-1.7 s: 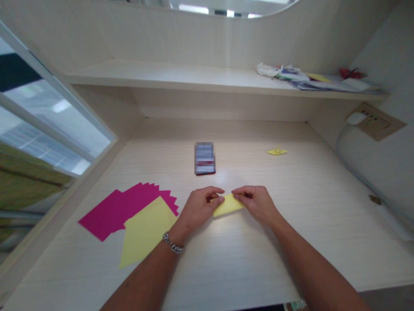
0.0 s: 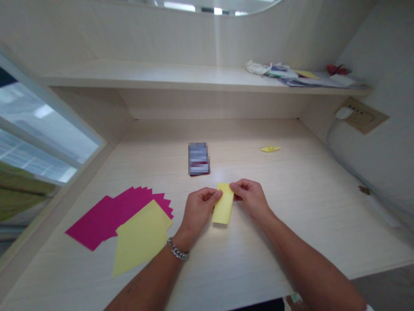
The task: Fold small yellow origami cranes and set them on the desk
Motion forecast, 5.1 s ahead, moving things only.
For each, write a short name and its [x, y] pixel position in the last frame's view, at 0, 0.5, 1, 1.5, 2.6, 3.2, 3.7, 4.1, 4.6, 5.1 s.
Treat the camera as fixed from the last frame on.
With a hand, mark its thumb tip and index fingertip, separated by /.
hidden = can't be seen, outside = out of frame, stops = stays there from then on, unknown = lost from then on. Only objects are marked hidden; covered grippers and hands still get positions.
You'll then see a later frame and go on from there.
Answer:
small folded yellow origami paper: [223, 204] [221, 196] [224, 190] [223, 187] [223, 187] [222, 190] [221, 196] [223, 196] [224, 198] [229, 205]
right hand: [230, 184]/[230, 189] [224, 190]/[225, 194] [227, 189]/[227, 194] [224, 192]/[224, 198] [225, 193]/[226, 199] [224, 195]/[227, 201] [224, 192]/[226, 196] [226, 190]/[227, 193] [227, 189]/[227, 193] [228, 187]/[228, 191]

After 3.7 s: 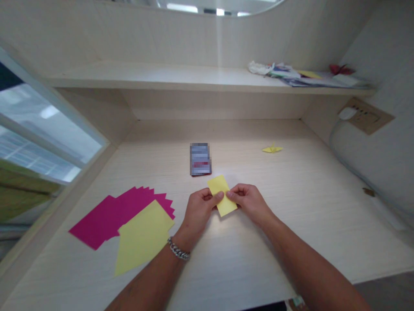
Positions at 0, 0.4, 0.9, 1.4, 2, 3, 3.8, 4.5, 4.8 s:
small folded yellow origami paper: [223, 196] [224, 197] [226, 199] [231, 206] [222, 207] [215, 193] [239, 194] [226, 211] [232, 209]
left hand: [225, 194]/[225, 194] [224, 194]/[226, 197] [226, 195]/[227, 200] [227, 197]/[224, 203] [222, 197]/[221, 195] [211, 184]/[212, 188] [216, 201]/[218, 203] [224, 197]/[223, 196] [223, 198]/[222, 196]
right hand: [226, 193]/[227, 197] [228, 191]/[229, 193] [228, 189]/[229, 193] [229, 187]/[230, 191] [226, 200]/[227, 205] [239, 188]/[238, 191] [244, 181]/[245, 186] [227, 198]/[229, 198] [227, 194]/[228, 195]

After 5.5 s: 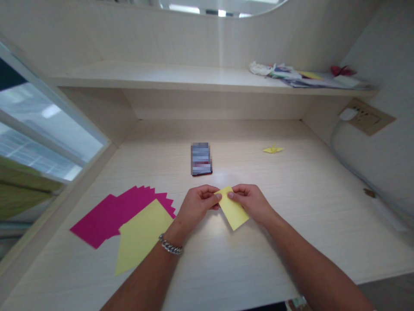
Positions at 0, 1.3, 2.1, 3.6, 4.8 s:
small folded yellow origami paper: [232, 208] [218, 205] [218, 210] [218, 209] [220, 214]
left hand: [223, 196]/[222, 193] [220, 197]/[222, 194] [220, 198]/[223, 197] [225, 199]/[223, 197] [228, 204]/[228, 203]

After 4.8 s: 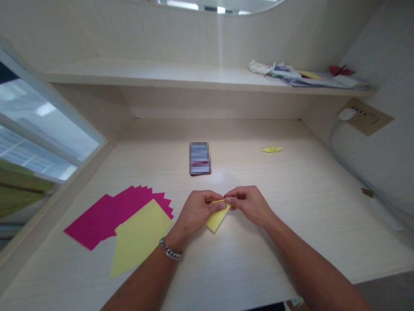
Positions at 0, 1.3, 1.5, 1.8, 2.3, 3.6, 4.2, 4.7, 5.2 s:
small folded yellow origami paper: [218, 214] [219, 213] [219, 214] [209, 206] [228, 209] [223, 207] [222, 211] stops
left hand: [226, 205]/[227, 204] [222, 201]/[224, 205] [223, 203]/[225, 207] [213, 196]/[213, 201] [214, 200]/[214, 204] [220, 202]/[223, 200] [219, 202]/[223, 200] [219, 199]/[223, 197] [221, 200]/[221, 197]
right hand: [226, 201]/[224, 200] [228, 203]/[225, 206] [230, 206]/[226, 209] [244, 198]/[240, 200] [236, 197]/[237, 202] [230, 199]/[227, 201] [232, 197]/[227, 199] [226, 201]/[223, 202] [224, 204]/[222, 203]

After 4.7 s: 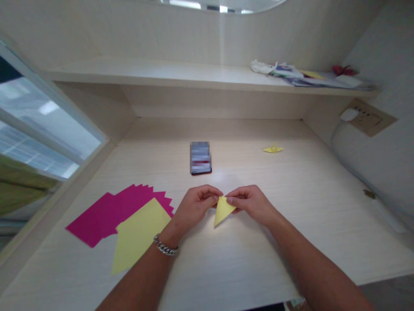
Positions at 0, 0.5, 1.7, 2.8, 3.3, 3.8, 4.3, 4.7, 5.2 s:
small folded yellow origami paper: [223, 209] [221, 210] [220, 203] [218, 201] [217, 202] [218, 203] [217, 206] [217, 209] [220, 207]
right hand: [227, 200]/[224, 201] [225, 203]/[223, 202] [225, 200]/[223, 197] [226, 202]/[225, 198] [227, 199]/[226, 200] [228, 199]/[228, 193] [229, 198]/[229, 196] [226, 198]/[227, 202] [229, 195]/[230, 202]

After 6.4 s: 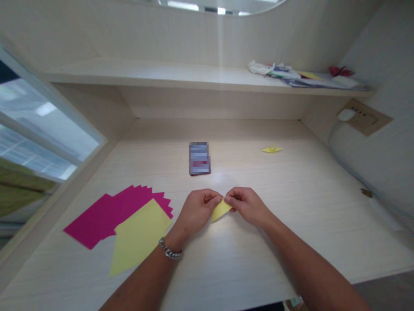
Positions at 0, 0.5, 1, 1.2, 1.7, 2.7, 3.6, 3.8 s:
small folded yellow origami paper: [220, 209] [220, 204] [217, 200] [218, 201] [221, 203] [229, 205] [224, 195] [224, 194]
left hand: [222, 197]/[224, 202] [218, 195]/[219, 199] [214, 192]/[215, 196] [217, 193]/[217, 198] [218, 196]/[219, 200] [223, 198]/[225, 194] [228, 205]/[223, 197] [227, 202]/[223, 197]
right hand: [226, 199]/[226, 204] [235, 200]/[233, 206] [239, 191]/[238, 198] [235, 196]/[233, 200] [236, 203]/[233, 205] [233, 189]/[232, 188] [225, 199]/[222, 193] [226, 196]/[222, 192]

